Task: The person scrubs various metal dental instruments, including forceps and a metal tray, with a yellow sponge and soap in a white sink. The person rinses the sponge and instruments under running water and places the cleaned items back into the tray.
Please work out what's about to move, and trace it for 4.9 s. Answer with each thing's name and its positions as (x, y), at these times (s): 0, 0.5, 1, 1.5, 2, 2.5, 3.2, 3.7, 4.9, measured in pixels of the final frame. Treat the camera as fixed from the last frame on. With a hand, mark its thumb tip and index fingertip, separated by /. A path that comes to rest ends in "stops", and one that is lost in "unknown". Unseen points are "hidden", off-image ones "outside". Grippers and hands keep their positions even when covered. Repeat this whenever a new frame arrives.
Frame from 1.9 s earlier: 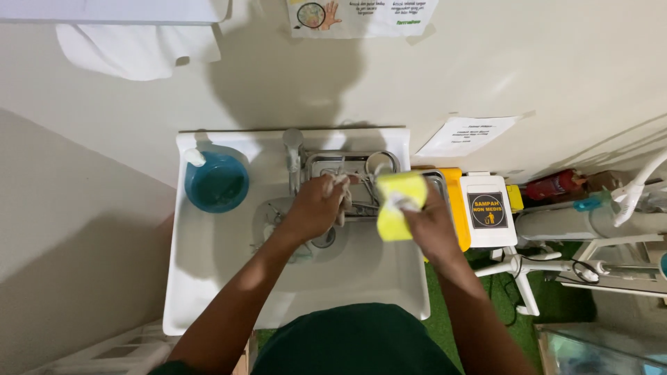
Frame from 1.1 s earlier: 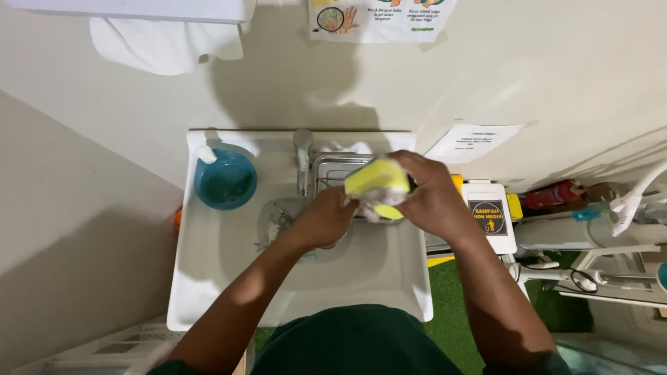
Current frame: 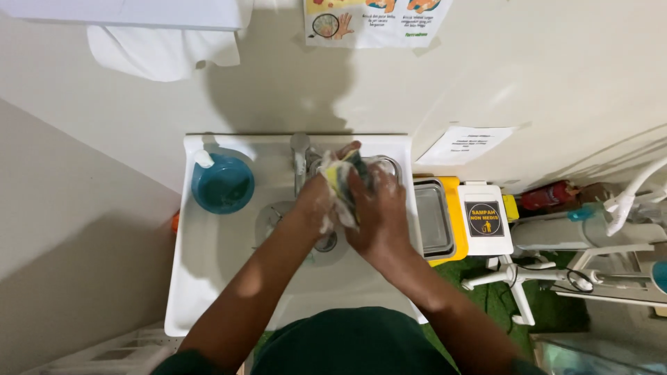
yellow and green sponge: (345, 183) (384, 190) (367, 176) (359, 177) (361, 194) (346, 200) (353, 196) (366, 186) (384, 160)
metal scissor-handled forceps: (331, 187) (325, 177) (318, 184) (323, 180) (328, 186) (323, 170) (328, 166) (323, 171) (338, 210)
left hand: (349, 160)/(360, 154) (301, 143)/(330, 143) (298, 157)/(316, 165) (310, 161)/(324, 171) (314, 163)/(325, 174) (304, 155)/(321, 156) (324, 179)/(323, 167) (318, 174)/(335, 172) (336, 188)/(350, 187)
right hand: (346, 216)/(356, 169) (385, 228)/(376, 190) (371, 211)/(360, 179) (367, 205)/(346, 179) (356, 189)/(357, 169) (341, 214)/(337, 181) (350, 206)/(346, 185) (383, 175)/(367, 167) (375, 176)/(387, 146)

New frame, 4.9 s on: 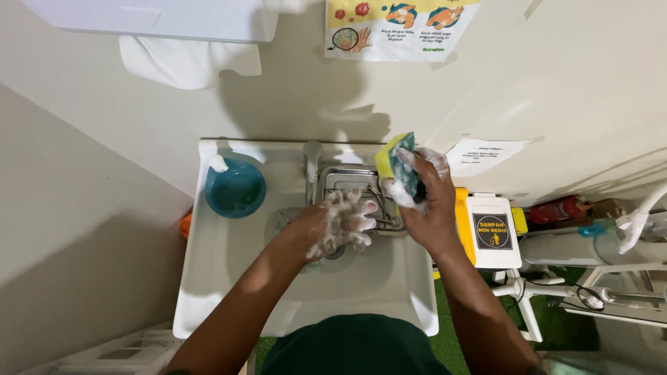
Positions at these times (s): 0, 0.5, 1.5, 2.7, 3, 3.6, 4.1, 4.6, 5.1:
yellow and green sponge: (400, 169) (392, 177) (384, 170) (357, 191) (354, 192) (365, 192) (361, 188) (406, 188) (424, 197)
metal scissor-handled forceps: (350, 216) (352, 218) (358, 215) (326, 176) (326, 175) (330, 187) (353, 229) (294, 239) hidden
left hand: (350, 193)/(363, 193) (360, 217)/(355, 196) (363, 215)/(373, 212) (321, 174)/(336, 170) (326, 180)/(337, 171) (341, 200)/(351, 196) (352, 226)/(366, 221) (294, 248)/(294, 242) (305, 254)/(303, 244)
right hand: (390, 184)/(404, 155) (388, 193)/(394, 160) (382, 195)/(379, 168) (358, 231)/(344, 203) (351, 227)/(340, 199) (376, 223)/(372, 184) (370, 222)/(354, 210) (402, 205)/(403, 185) (416, 208)/(418, 191)

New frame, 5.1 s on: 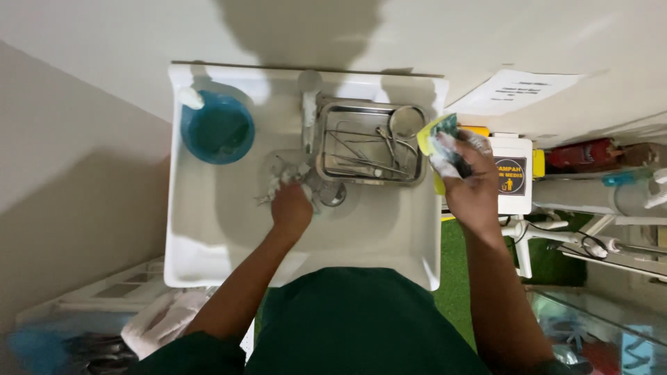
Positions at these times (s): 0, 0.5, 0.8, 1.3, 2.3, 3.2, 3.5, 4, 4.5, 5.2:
yellow and green sponge: (443, 149) (469, 165) (467, 165) (462, 164) (382, 150) (359, 152) (348, 160) (353, 184) (405, 169) (434, 184)
small steel cup: (406, 122) (406, 122) (406, 122) (410, 124) hidden (332, 168) (330, 169) (322, 201) (256, 177) (264, 175)
left hand: (303, 199)/(301, 189) (393, 137)/(385, 125) (386, 117)/(383, 113) (408, 150)/(390, 104) (353, 124)/(390, 123) (323, 153)/(333, 149) (325, 159)/(351, 155) (319, 183)/(329, 187) (269, 186)/(249, 175) (393, 113)/(386, 107)
right hand: (432, 162)/(437, 141) (464, 180)/(474, 157) (461, 175)/(468, 157) (457, 173)/(458, 158) (379, 187)/(387, 151) (358, 167)/(362, 142) (349, 190)/(358, 150) (363, 213)/(353, 186) (410, 195)/(418, 165) (433, 194)/(435, 172)

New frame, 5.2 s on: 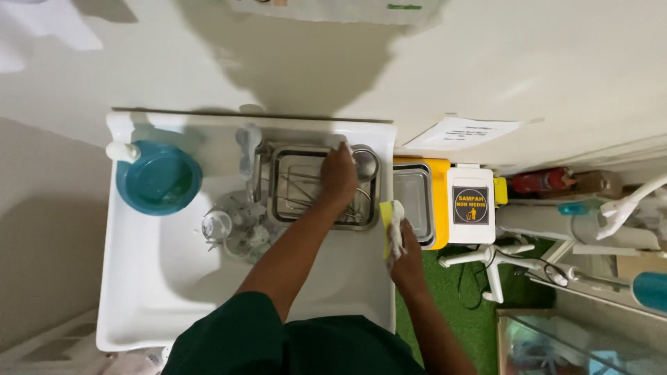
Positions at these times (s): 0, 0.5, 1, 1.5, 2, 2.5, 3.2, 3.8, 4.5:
yellow and green sponge: (392, 227) (392, 210) (397, 195) (337, 183) (302, 196) (326, 222) (330, 235) (329, 234) (325, 231)
small steel pot with hinged lid: (364, 164) (356, 164) (360, 158) (321, 179) (298, 203) (269, 232) (285, 251) (279, 256) (284, 242)
left hand: (352, 155)/(345, 149) (351, 164)/(339, 148) (355, 154)/(348, 148) (310, 157)/(330, 156) (273, 179)/(308, 177) (256, 192)/(292, 193) (296, 218)/(301, 198) (294, 216)/(303, 201) (292, 221)/(284, 198)
right hand: (392, 237)/(393, 216) (394, 225)/(391, 205) (396, 206)/(404, 190) (332, 210)/(335, 183) (302, 224)/(298, 200) (306, 233)/(322, 188) (315, 258)/(334, 201) (317, 255)/(334, 200) (324, 253)/(333, 203)

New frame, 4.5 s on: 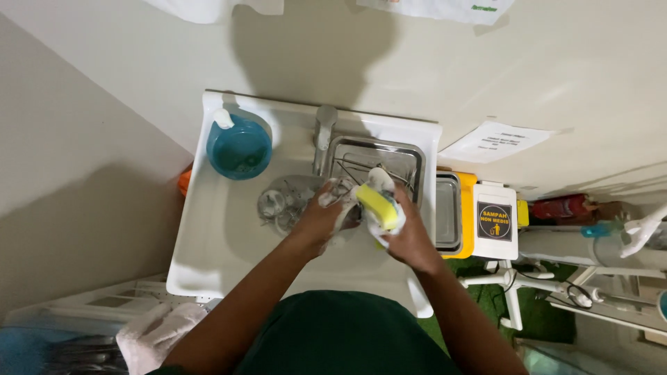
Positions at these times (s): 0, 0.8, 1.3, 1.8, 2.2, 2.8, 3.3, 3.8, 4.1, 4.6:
yellow and green sponge: (378, 207) (407, 198) (364, 202) (366, 197) (375, 199) (353, 209) (344, 201) (339, 212) (356, 215) (342, 209)
small steel pot with hinged lid: (347, 208) (352, 201) (336, 214) (339, 217) (345, 206) (335, 207) (331, 211) (320, 220) (277, 216) (285, 214)
left hand: (347, 198)/(337, 181) (352, 192)/(349, 176) (346, 205)/(347, 186) (337, 192)/(357, 195) (340, 203)/(335, 187) (324, 179)/(355, 177) (322, 186)/(343, 186) (319, 213)/(333, 212) (271, 223)/(277, 225) (263, 206)/(283, 203)
right hand: (374, 229)/(389, 182) (393, 203)/(405, 173) (372, 234)/(372, 199) (364, 217)/(363, 201) (379, 214)/(376, 191) (351, 229)/(357, 201) (360, 233)/(358, 195) (344, 227)/(346, 198) (353, 224)/(356, 214) (331, 223)/(341, 192)

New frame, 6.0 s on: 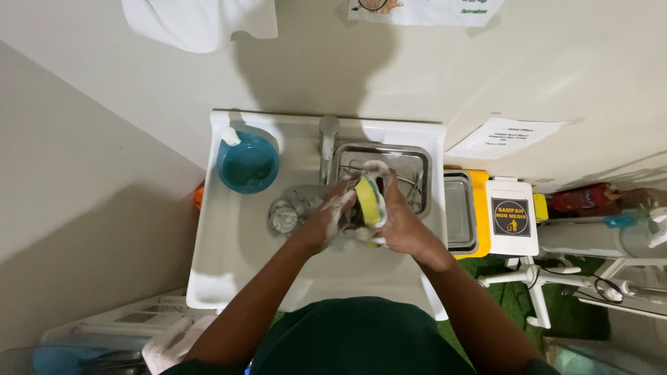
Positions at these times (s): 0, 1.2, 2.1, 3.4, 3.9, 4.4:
yellow and green sponge: (369, 202) (351, 194) (362, 189) (384, 187) (372, 187) (362, 201)
small steel pot with hinged lid: (350, 211) (340, 213) (340, 207) (332, 192) (342, 201) (311, 210)
left hand: (353, 189)/(358, 173) (324, 178)/(353, 183) (324, 179)/(345, 182) (350, 204)/(344, 177) (359, 215)/(347, 176) (320, 222)/(310, 200)
right hand: (352, 230)/(395, 165) (371, 224)/(355, 198) (370, 211)/(358, 196) (392, 210)/(393, 178) (368, 210)/(373, 179) (366, 219)/(367, 185)

